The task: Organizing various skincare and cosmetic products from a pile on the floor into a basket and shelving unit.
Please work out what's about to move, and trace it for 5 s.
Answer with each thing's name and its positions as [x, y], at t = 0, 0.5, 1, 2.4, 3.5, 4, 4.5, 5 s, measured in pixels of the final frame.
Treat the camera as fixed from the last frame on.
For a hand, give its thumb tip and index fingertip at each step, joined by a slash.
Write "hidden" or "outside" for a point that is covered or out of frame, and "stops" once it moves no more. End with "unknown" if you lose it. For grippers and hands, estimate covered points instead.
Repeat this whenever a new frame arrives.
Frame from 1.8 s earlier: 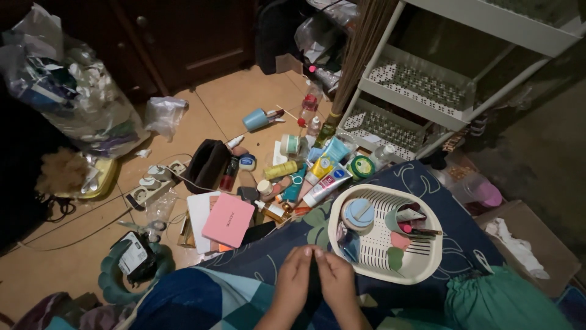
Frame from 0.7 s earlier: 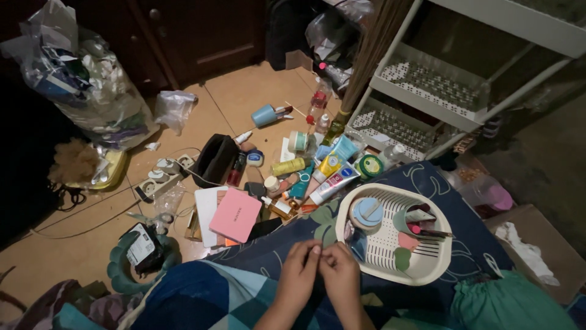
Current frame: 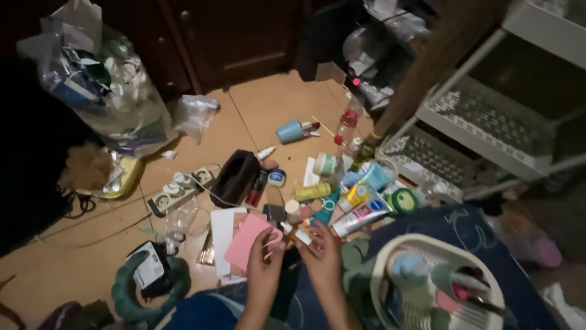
small Vaseline jar with blue lid: [277, 178] [277, 178] hidden [298, 266] [351, 299] outside [450, 308] [442, 304]
peach egg-shaped makeup sponge: [268, 165] [268, 165] [266, 166] hidden [428, 300] [397, 288] stops
left hand: [282, 247]/[272, 232] [252, 240]/[237, 229] [274, 246]/[257, 233] [297, 247]/[296, 233] [359, 315]/[362, 274] outside/[415, 298] [422, 314]/[422, 306] [411, 301]/[409, 285]
right hand: [300, 246]/[316, 224] [277, 189]/[283, 166] [268, 189]/[261, 164] unknown

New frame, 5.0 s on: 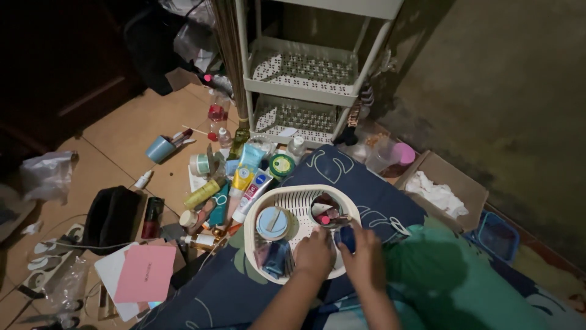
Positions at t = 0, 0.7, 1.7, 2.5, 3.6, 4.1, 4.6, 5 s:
white oval plastic basket: [302, 233] [302, 233] [307, 225] [311, 146] [314, 68] [311, 63] stops
small Vaseline jar with blue lid: [345, 238] [339, 234] [329, 64] stops
left hand: [330, 248]/[325, 237] [322, 254]/[321, 233] [255, 242]/[253, 234] [252, 150]/[255, 144] [262, 69]/[256, 62] [261, 64]/[256, 65] [262, 62]/[257, 62] [266, 71]/[259, 69]
right hand: [340, 246]/[353, 223] [332, 242]/[344, 223] [362, 228]/[357, 223] [371, 160]/[367, 156] [366, 82]/[365, 79] [364, 76]/[362, 72] [363, 75]/[360, 72] [358, 76]/[355, 74]

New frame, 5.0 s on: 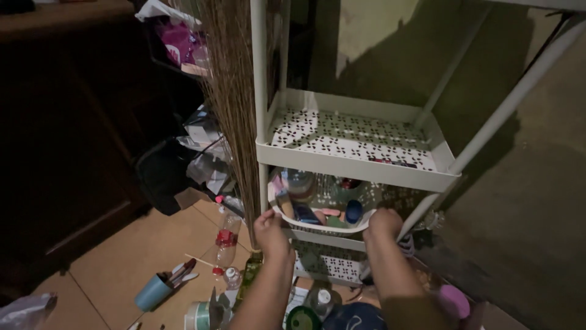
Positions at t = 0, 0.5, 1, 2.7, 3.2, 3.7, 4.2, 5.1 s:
left hand: [278, 213]/[271, 210] [273, 217]/[268, 223] [275, 223]/[271, 227] [275, 312]/[258, 295] [263, 325]/[256, 311] outside outside outside
right hand: [380, 209]/[376, 207] [372, 212]/[367, 214] [371, 214]/[368, 219] [301, 251]/[316, 221] unknown

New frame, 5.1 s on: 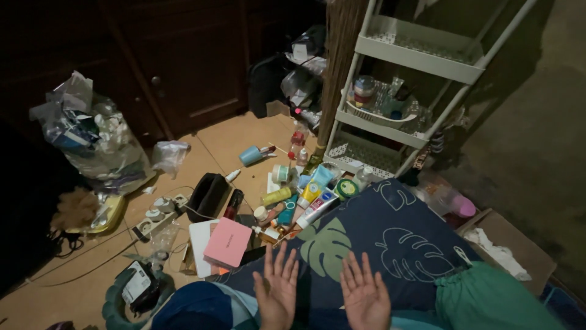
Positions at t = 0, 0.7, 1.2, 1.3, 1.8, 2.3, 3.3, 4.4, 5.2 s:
small jar with cream lid: [261, 215] [261, 215] [261, 215] [261, 215] [261, 215] [257, 210] [346, 187] hidden hidden
left hand: [252, 269]/[270, 243] [244, 267]/[255, 244] [213, 234]/[207, 224] [213, 236]/[207, 229] [223, 236]/[214, 230] [262, 222]/[258, 215] [338, 189]/[338, 177] [358, 145]/[356, 133] [343, 168]/[344, 161]
right hand: [378, 272]/[363, 254] [364, 264]/[349, 251] [313, 231]/[311, 221] [308, 228]/[305, 222] [290, 221]/[290, 213] [283, 226]/[287, 219] [344, 192]/[354, 184] [381, 111]/[383, 108] [372, 119]/[379, 119]

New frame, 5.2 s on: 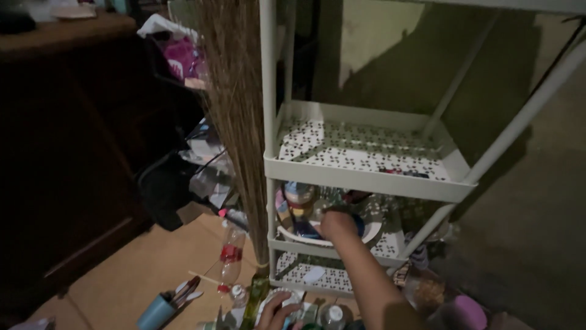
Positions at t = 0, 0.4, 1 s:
right hand: [317, 228]/[326, 223] [316, 225]/[325, 223] [357, 202]/[357, 200]

